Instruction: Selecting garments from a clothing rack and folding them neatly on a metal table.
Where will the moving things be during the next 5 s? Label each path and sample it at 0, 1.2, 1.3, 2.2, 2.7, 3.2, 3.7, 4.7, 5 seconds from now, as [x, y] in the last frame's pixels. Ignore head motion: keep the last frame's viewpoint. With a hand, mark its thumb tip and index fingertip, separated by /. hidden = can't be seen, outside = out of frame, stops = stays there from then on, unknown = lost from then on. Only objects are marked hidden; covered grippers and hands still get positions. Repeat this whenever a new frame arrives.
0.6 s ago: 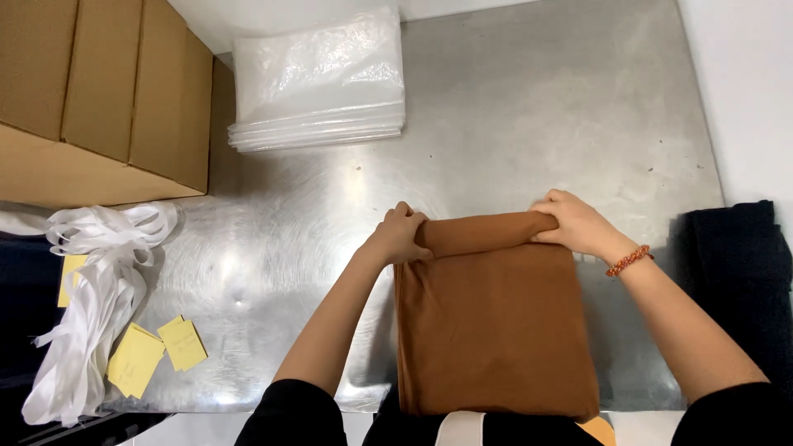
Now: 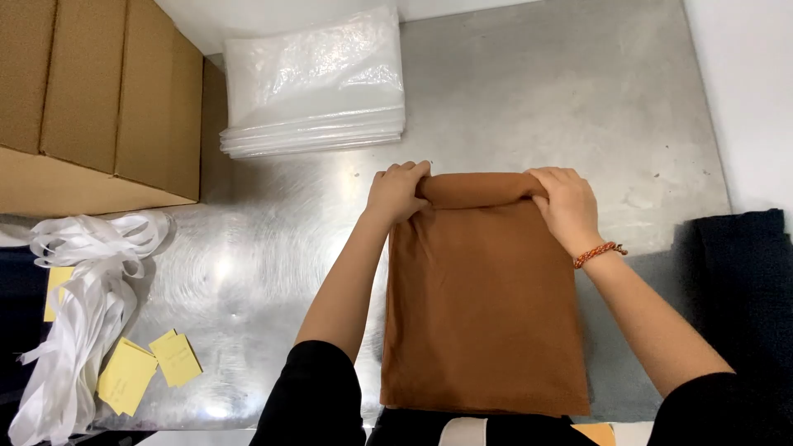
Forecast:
brown garment: [483, 292] [483, 330] [481, 328] [480, 364] [474, 375] [474, 399] [470, 421] outside [484, 443]
left hand: [424, 206]/[426, 183] [436, 240]/[426, 201] [438, 242]/[424, 202] [408, 298]/[417, 286] [407, 326]/[414, 321] [459, 332]/[451, 291] [443, 369]/[445, 340] [431, 413]/[430, 370] [413, 421]/[426, 368]
right hand: [536, 200]/[528, 174] [503, 228]/[508, 208] [508, 231]/[512, 208] [562, 276]/[553, 264] [509, 276]/[511, 267] [511, 333]/[523, 306] [518, 343]/[521, 331] [492, 415]/[511, 383] [522, 426]/[552, 375]

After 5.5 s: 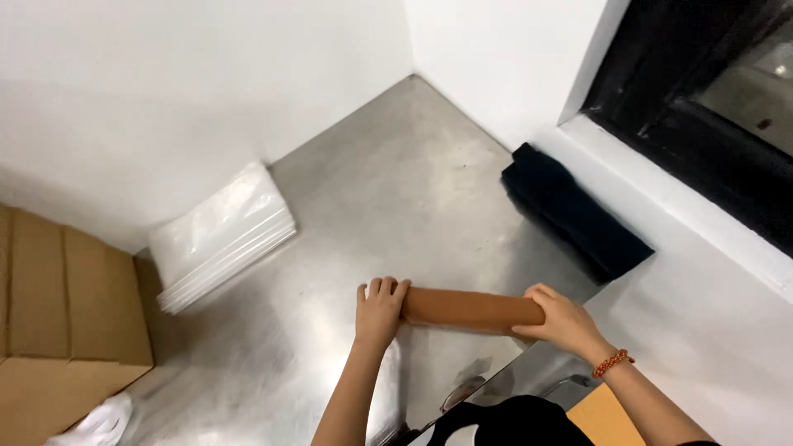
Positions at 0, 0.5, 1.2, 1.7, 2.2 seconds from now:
brown garment: [471, 311] [552, 207] [562, 204] [563, 207] [547, 228]
left hand: [397, 315]/[406, 284] [507, 215]/[538, 189] [493, 222]/[496, 180] [502, 220]/[500, 168] [320, 392]/[299, 387]
right hand: [511, 334]/[523, 310] [576, 262]/[602, 254] [533, 232]/[538, 194] [522, 243]/[519, 203] [368, 357]/[329, 324]

